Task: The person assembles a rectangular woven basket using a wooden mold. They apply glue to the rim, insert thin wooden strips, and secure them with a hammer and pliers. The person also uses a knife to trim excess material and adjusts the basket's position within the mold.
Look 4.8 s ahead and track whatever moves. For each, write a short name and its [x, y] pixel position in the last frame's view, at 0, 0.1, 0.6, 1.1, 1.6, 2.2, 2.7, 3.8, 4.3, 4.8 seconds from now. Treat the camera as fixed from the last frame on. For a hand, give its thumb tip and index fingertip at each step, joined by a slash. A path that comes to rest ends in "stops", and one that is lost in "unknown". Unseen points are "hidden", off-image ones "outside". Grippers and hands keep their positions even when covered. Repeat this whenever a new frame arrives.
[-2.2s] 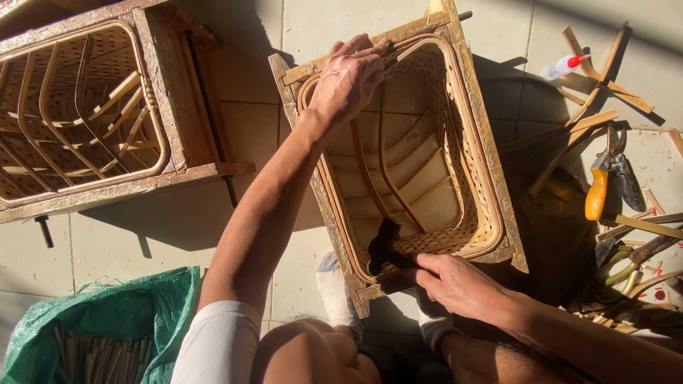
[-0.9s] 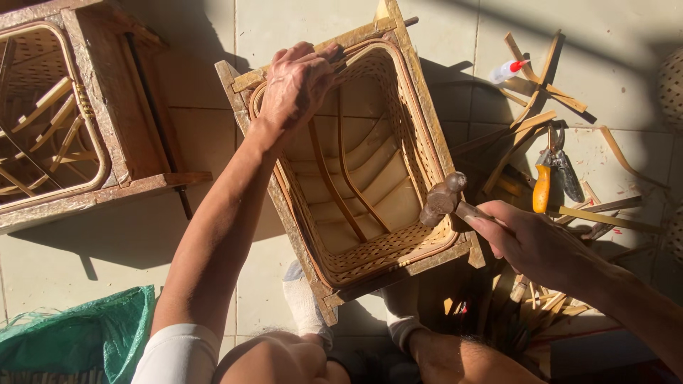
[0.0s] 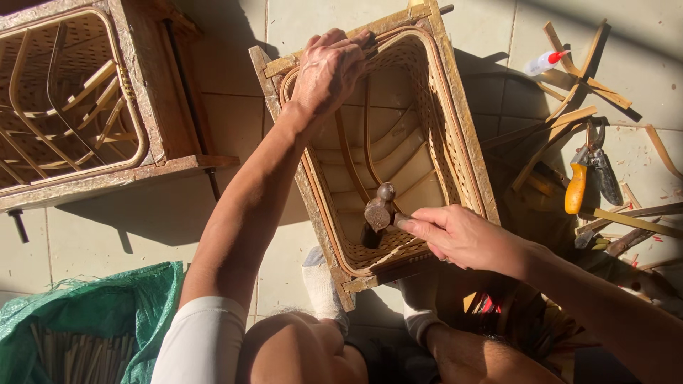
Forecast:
wooden mold with woven basket: [374, 155] [378, 154] [383, 154] [391, 169] [392, 167] [378, 168] [387, 168] [396, 163] stops
ball-peen hammer: [395, 218] [383, 240] [558, 301] hidden hidden hidden hidden hidden hidden hidden
left hand: [363, 61]/[357, 65] [363, 61]/[357, 65] [368, 60]/[362, 69] [361, 78]/[362, 73] [356, 77]/[353, 72] [359, 81]/[356, 71] [355, 81]/[357, 67] [352, 76]/[350, 68] [348, 75]/[344, 44] [348, 75]/[344, 46]
right hand: [409, 228]/[429, 250] [393, 242]/[415, 259] [541, 309]/[534, 297] [498, 277]/[498, 271] [534, 284]/[542, 272] [420, 40]/[400, 57] [417, 33]/[391, 38] [306, 177]/[299, 166] [408, 101]/[390, 105] [438, 97]/[420, 93]

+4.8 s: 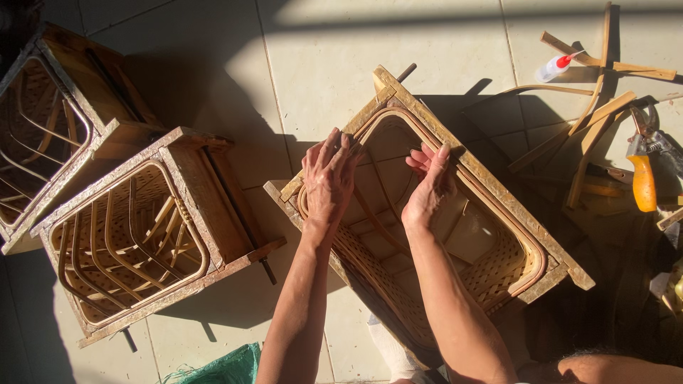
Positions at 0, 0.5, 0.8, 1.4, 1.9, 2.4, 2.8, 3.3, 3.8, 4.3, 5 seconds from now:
wooden mold with woven basket: [425, 219] [421, 217] [421, 214] [406, 220] [401, 215] [415, 210] [407, 213] [398, 220] [395, 217] stops
curved bamboo strip: [601, 77] [601, 77] [601, 77] [601, 77] [601, 77] [596, 71] outside [464, 174] [456, 182] [449, 188] [436, 200]
left hand: [357, 156]/[346, 134] [354, 154]/[347, 134] [353, 150]/[348, 133] [351, 142]/[347, 128] [345, 143]/[335, 132] [352, 145]/[349, 127] [349, 143]/[348, 128] [343, 149]/[339, 133] [345, 151]/[341, 134] [341, 151]/[336, 131] [341, 155]/[353, 128]
right hand: [448, 151]/[431, 144] [444, 155]/[431, 150] [445, 156]/[427, 151] [412, 153]/[398, 145] outside [601, 34]/[613, 29] outside [414, 119]/[406, 90] [407, 127]/[399, 104] [392, 145]/[381, 123] [372, 162]/[362, 145]

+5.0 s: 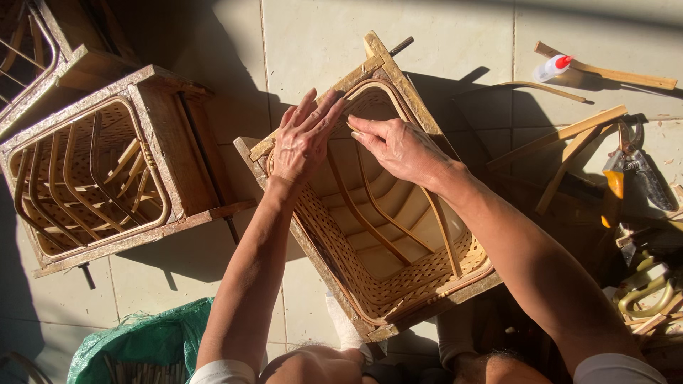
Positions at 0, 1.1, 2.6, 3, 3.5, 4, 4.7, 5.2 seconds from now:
wooden mold with woven basket: [374, 197] [406, 214] [397, 207] [401, 198] [400, 195] [395, 192] [387, 207] [389, 207]
ball-peen hammer: hidden hidden outside [356, 225] [324, 207] [287, 189] [300, 118] [274, 149]
curved bamboo strip: [425, 187] [389, 152] stops
left hand: [330, 125]/[344, 97] [319, 161]/[292, 161] [304, 199]/[279, 208] [298, 189]/[277, 197] [297, 187]/[278, 196] [288, 179]/[273, 191] [292, 174]/[275, 180] [292, 174]/[276, 182]
right hand: [359, 135]/[352, 117] [510, 279]/[498, 264] outside [365, 216]/[340, 239] [325, 197]/[316, 225] [290, 201]/[302, 197] [301, 129]/[321, 141] [282, 159]/[299, 161]

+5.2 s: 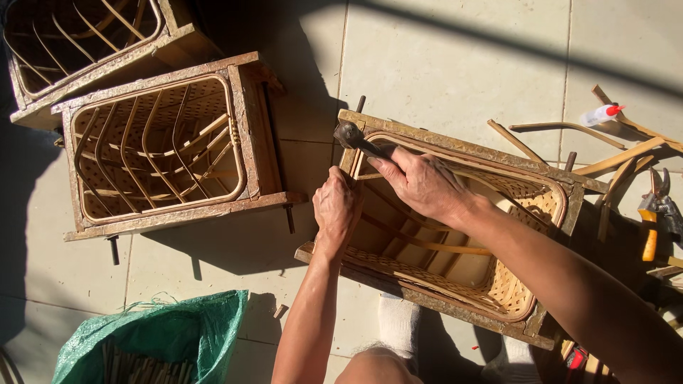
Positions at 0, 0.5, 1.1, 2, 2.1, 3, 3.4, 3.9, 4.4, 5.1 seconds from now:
wooden mold with woven basket: [454, 224] [456, 213] [457, 216] [439, 222] [450, 224] [453, 221] [448, 225] stops
ball-peen hammer: [371, 150] [393, 173] [351, 231] [655, 298] [657, 317] [593, 301] [612, 332] [618, 351] [589, 348] [625, 316]
left hand: [362, 178]/[344, 183] [362, 173]/[342, 173] [374, 176]/[354, 180] [363, 208]/[339, 199] [383, 209]/[359, 183] [455, 314]/[458, 280] [474, 298]/[466, 294] [472, 296]/[464, 292] [469, 318]/[475, 272] [450, 298]/[456, 280]
right hand: [381, 161]/[389, 166] [402, 192]/[414, 208] [367, 251]/[368, 241] [644, 314]/[614, 293] [650, 331]/[621, 307] [590, 318]/[574, 313] [612, 350]/[586, 321] [632, 379]/[613, 333] [590, 359]/[571, 323] [616, 332]/[605, 325]

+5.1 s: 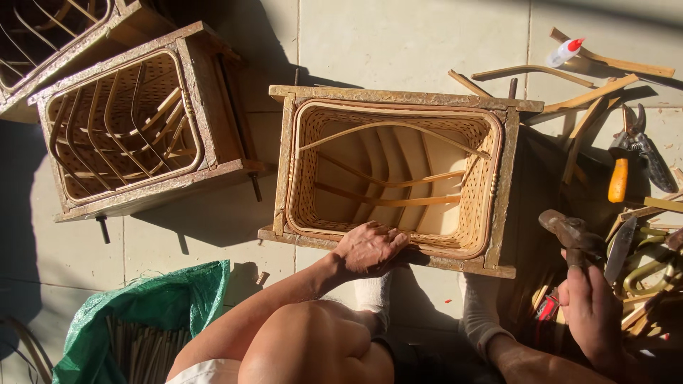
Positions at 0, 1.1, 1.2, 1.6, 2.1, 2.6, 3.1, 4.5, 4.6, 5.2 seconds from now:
wooden mold with woven basket: [395, 179] [366, 176] [364, 175] [355, 175] [336, 163] [331, 159] [352, 167] [389, 157] [387, 160] [379, 160]
ball-peen hammer: [576, 256] [508, 245] [508, 242] [526, 243] stops
curved bamboo strip: hidden hidden hidden hidden hidden hidden [551, 255] outside [582, 78] [404, 171]
left hand: [398, 250]/[406, 233] [290, 158]/[277, 171] [291, 158]/[279, 176] [296, 170]/[277, 184] [281, 162]/[269, 179] [274, 173]/[266, 187] [291, 174]/[277, 191] [300, 179]/[281, 165] [299, 176]/[280, 167] [292, 172]/[275, 160]
right hand: [570, 273]/[563, 268] [505, 259]/[518, 249] [505, 258]/[516, 248] [593, 217]/[603, 204] [662, 213]/[662, 206] [590, 239]/[608, 259] [595, 231]/[598, 232] [659, 148]/outside [545, 105]/[544, 35] [304, 138]/[285, 120]

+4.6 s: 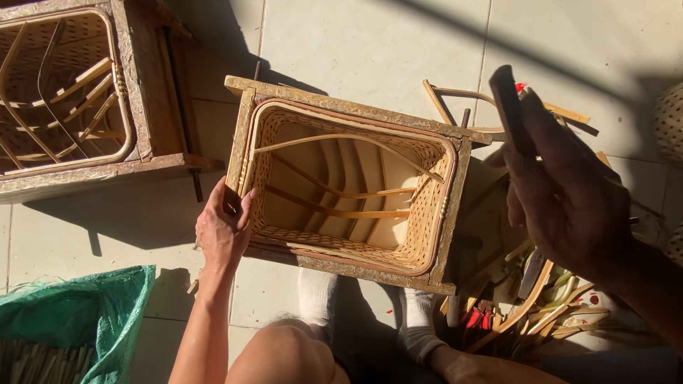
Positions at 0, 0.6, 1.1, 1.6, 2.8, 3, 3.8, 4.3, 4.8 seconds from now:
wooden mold with woven basket: [348, 183] [341, 183] [350, 189] [346, 184] [320, 193] [324, 193] [338, 189] [339, 183] [348, 185]
curved bamboo strip: [518, 133] [355, 190] [366, 203] [366, 202] [317, 178] stops
curved bamboo strip: [530, 168] [530, 168] [530, 168] [530, 168] [530, 168] [526, 170] [352, 163] [326, 190] [317, 206]
left hand: [252, 191]/[230, 177] [244, 185]/[225, 169] [241, 191]/[210, 170] [230, 192]/[228, 165] [239, 224]/[222, 231] [237, 230]/[225, 218] [238, 212]/[209, 197] [238, 214]/[208, 197] [235, 213]/[229, 191]
right hand: [522, 171]/[532, 111] [270, 155]/[249, 131] [258, 178]/[243, 167] [251, 182]/[242, 176] [510, 235]/[508, 221] [484, 228]/[472, 216] [274, 142]/[255, 109] [247, 185]/[234, 170] [243, 212]/[238, 200]

